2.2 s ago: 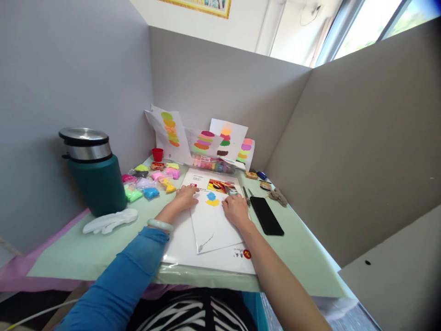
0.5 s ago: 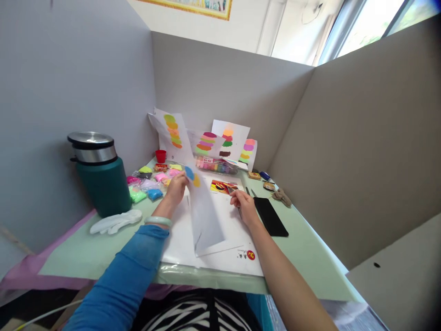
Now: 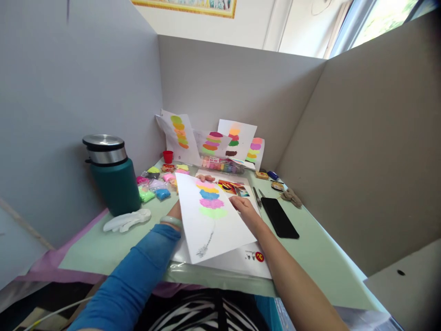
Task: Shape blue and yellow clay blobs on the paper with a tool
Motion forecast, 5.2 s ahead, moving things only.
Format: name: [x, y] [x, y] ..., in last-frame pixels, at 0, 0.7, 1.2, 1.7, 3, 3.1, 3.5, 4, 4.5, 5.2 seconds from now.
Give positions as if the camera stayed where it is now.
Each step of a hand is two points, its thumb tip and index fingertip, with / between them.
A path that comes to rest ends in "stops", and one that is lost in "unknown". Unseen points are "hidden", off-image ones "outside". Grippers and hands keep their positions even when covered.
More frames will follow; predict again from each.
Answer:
white paper sheet with colored clay blobs: [210, 217] [221, 194] [222, 196] [222, 196] [220, 181] [215, 182] [202, 184] [216, 192] [216, 205] [216, 210]
right hand: [232, 198]/[228, 206] [243, 192]/[241, 199] [244, 192]/[243, 200] [244, 192]/[244, 201] [245, 192]/[238, 200] [243, 193]/[237, 199] [235, 196]/[230, 193] [239, 195]/[240, 201] [238, 199]/[241, 205] [246, 201]/[249, 202]

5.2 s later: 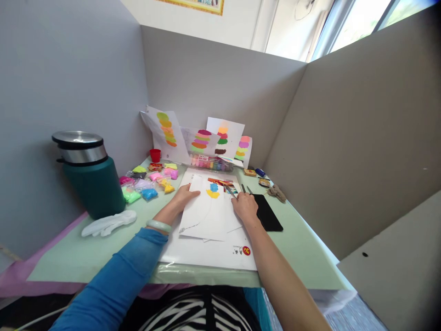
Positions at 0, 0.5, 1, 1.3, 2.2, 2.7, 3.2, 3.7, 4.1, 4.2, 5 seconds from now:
white paper sheet with colored clay blobs: [205, 208] [205, 216] [206, 218] [209, 224] stops
left hand: [203, 193]/[200, 189] [201, 201]/[196, 183] [208, 213]/[206, 200] [208, 207]/[204, 202] [205, 206]/[203, 202] stops
right hand: [235, 199]/[237, 199] [239, 188]/[238, 193] [239, 185]/[240, 193] [237, 186]/[239, 192] [240, 186]/[237, 191] [239, 185]/[238, 191] [239, 185]/[237, 191] [240, 185]/[238, 191] [239, 185]/[237, 191] stops

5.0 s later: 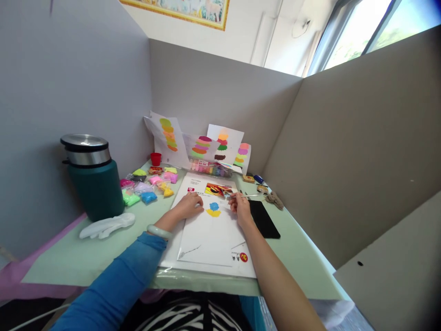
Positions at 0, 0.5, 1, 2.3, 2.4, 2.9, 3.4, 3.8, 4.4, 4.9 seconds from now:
thin metal clay sculpting tool: [243, 196] [244, 195] [241, 195] [236, 197] stops
right hand: [237, 191]/[233, 196] [234, 194]/[234, 200] [232, 196]/[229, 204] [229, 200]/[226, 208] [229, 200]/[226, 207] [229, 200]/[227, 208] [229, 200]/[227, 208] [230, 200]/[228, 208] [226, 200]/[224, 208] [225, 201]/[223, 209]

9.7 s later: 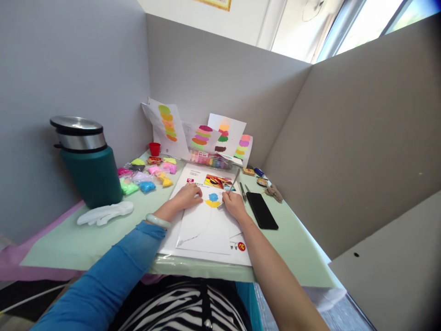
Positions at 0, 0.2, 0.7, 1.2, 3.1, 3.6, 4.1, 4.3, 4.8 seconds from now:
thin metal clay sculpting tool: [230, 188] [230, 188] [232, 187] [229, 187] [238, 187] [238, 188] [236, 188] [240, 184] [212, 174]
right hand: [225, 193]/[223, 202] [225, 193]/[223, 201] [225, 191]/[223, 199] [222, 191]/[220, 198] [232, 188]/[229, 196] [232, 188]/[228, 196] [232, 186]/[227, 195] [233, 185]/[222, 186] [232, 185]/[225, 181]

